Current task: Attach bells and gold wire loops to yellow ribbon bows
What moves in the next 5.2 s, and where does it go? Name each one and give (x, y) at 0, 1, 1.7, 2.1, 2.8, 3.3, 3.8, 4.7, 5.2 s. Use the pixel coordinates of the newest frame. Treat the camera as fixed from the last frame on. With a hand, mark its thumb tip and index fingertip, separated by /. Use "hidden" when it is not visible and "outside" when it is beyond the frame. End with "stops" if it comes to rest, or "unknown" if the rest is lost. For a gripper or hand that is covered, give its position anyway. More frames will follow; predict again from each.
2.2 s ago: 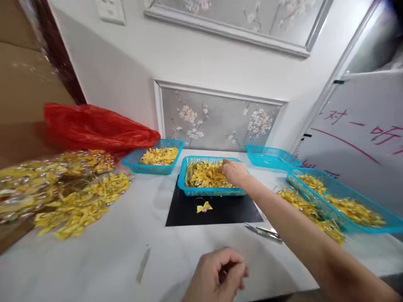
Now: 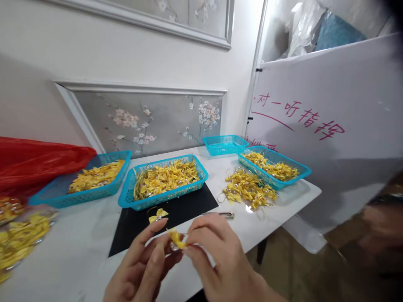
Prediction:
yellow ribbon bow with bell: (176, 241) (220, 228) (234, 217) (233, 210) (236, 227) (230, 227) (225, 223) (228, 230) (231, 230)
left hand: (170, 239)/(164, 219) (210, 217)/(212, 231) (237, 210)/(235, 213) (233, 209)/(225, 206) (237, 230)/(233, 239) (230, 226)/(226, 225) (226, 216)/(221, 230) (227, 223)/(224, 236) (231, 233)/(235, 243)
right hand: (197, 243)/(189, 249) (227, 212)/(229, 230) (239, 209)/(239, 224) (241, 210)/(237, 218) (240, 211)/(236, 224) (231, 214)/(229, 229) (231, 221)/(232, 235) (236, 223)/(236, 239) (235, 224)/(235, 238)

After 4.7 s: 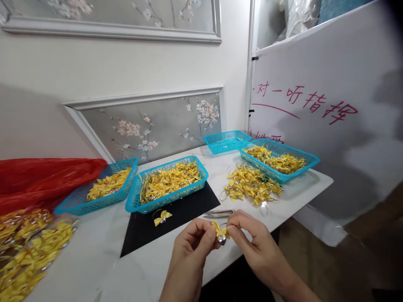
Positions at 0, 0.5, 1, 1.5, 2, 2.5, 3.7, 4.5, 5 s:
left hand: (218, 226)/(216, 239) (224, 235)/(227, 246) (230, 239)/(227, 254) (226, 237)/(225, 236) (217, 223)/(215, 237) (197, 218)/(208, 219) (214, 223)/(217, 240) unknown
right hand: (228, 225)/(229, 241) (227, 226)/(227, 240) (229, 216)/(228, 232) (225, 223)/(226, 240) (224, 228)/(223, 241) (229, 225)/(233, 243) (224, 230)/(230, 249) (197, 193)/(197, 196) (171, 190)/(172, 196)

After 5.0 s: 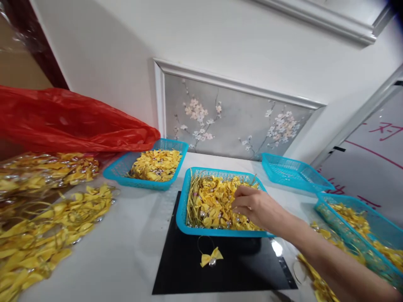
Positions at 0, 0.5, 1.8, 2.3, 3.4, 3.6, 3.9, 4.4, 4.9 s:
yellow ribbon bow with bell: hidden hidden hidden hidden hidden hidden hidden (252, 208) outside
right hand: (237, 207)/(236, 217) (281, 246)/(283, 277) outside outside (342, 259)/(330, 254) (295, 235)/(285, 231) (242, 209)/(239, 198) (249, 209)/(246, 202) (294, 297)/outside

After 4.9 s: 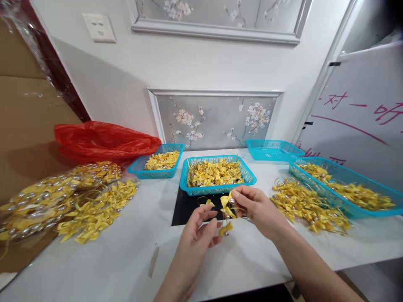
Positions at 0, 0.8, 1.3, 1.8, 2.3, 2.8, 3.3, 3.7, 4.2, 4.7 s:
yellow ribbon bow with bell: (227, 204) (242, 196) (237, 215) (237, 234) (237, 234) (239, 233) (297, 197) hidden hidden hidden
yellow ribbon bow with bell: hidden hidden (249, 194) (249, 194) (249, 194) (249, 194) (249, 194) (244, 197) (245, 256) (236, 237)
left hand: (216, 216)/(213, 207) (219, 224)/(222, 223) (234, 226)/(230, 214) (226, 218)/(235, 235) (232, 226)/(233, 245) (232, 223)/(236, 237) (216, 224)/(219, 224) (209, 226)/(214, 228) (220, 230)/(232, 230) (234, 245)/(233, 251)
right hand: (230, 191)/(234, 202) (245, 188)/(247, 198) (244, 206)/(244, 219) (244, 219)/(244, 244) (250, 216)/(245, 247) (249, 216)/(249, 236) (287, 193)/(282, 191) (249, 206)/(247, 212) (259, 243)/(262, 255) (250, 257)/(252, 257)

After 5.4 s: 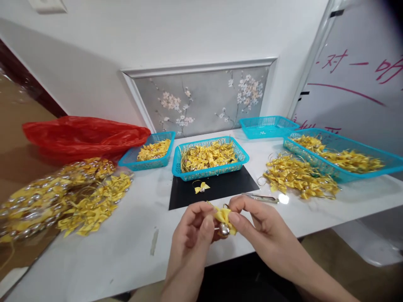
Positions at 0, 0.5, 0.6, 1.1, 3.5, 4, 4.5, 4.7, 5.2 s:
yellow ribbon bow with bell: (220, 218) (220, 218) (220, 218) (220, 218) (220, 218) (220, 218) (216, 216) (222, 217) (227, 225)
yellow ribbon bow with bell: (224, 221) (232, 225) (229, 217) (224, 205) hidden hidden hidden hidden hidden
left hand: (216, 216)/(216, 214) (227, 215)/(228, 222) (222, 207)/(224, 214) (219, 200)/(214, 196) (10, 280)/(15, 264) (71, 240)/(74, 240) unknown
right hand: (230, 213)/(234, 227) (229, 209)/(234, 223) (227, 205)/(233, 219) (233, 195)/(232, 203) unknown

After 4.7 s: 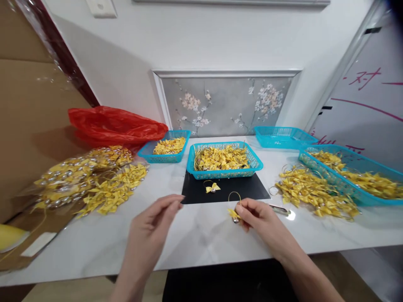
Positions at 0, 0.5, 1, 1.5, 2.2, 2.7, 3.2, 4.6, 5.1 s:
yellow ribbon bow with bell: (234, 216) (238, 224) (230, 215) (272, 180) hidden hidden hidden hidden hidden
left hand: (178, 204)/(180, 201) (234, 212)/(237, 220) (221, 199)/(230, 210) (220, 198)/(219, 195) (195, 197)/(199, 194) (192, 199)/(195, 197) (195, 197)/(197, 195) (216, 195)/(213, 185) (231, 202)/(231, 198)
right hand: (235, 206)/(238, 218) (244, 202)/(241, 214) (245, 205)/(241, 224) (284, 181)/(278, 185) (246, 169)/(244, 169) (223, 161)/(223, 157) (229, 149)/(229, 145) (238, 151)/(239, 156) (258, 183)/(258, 188)

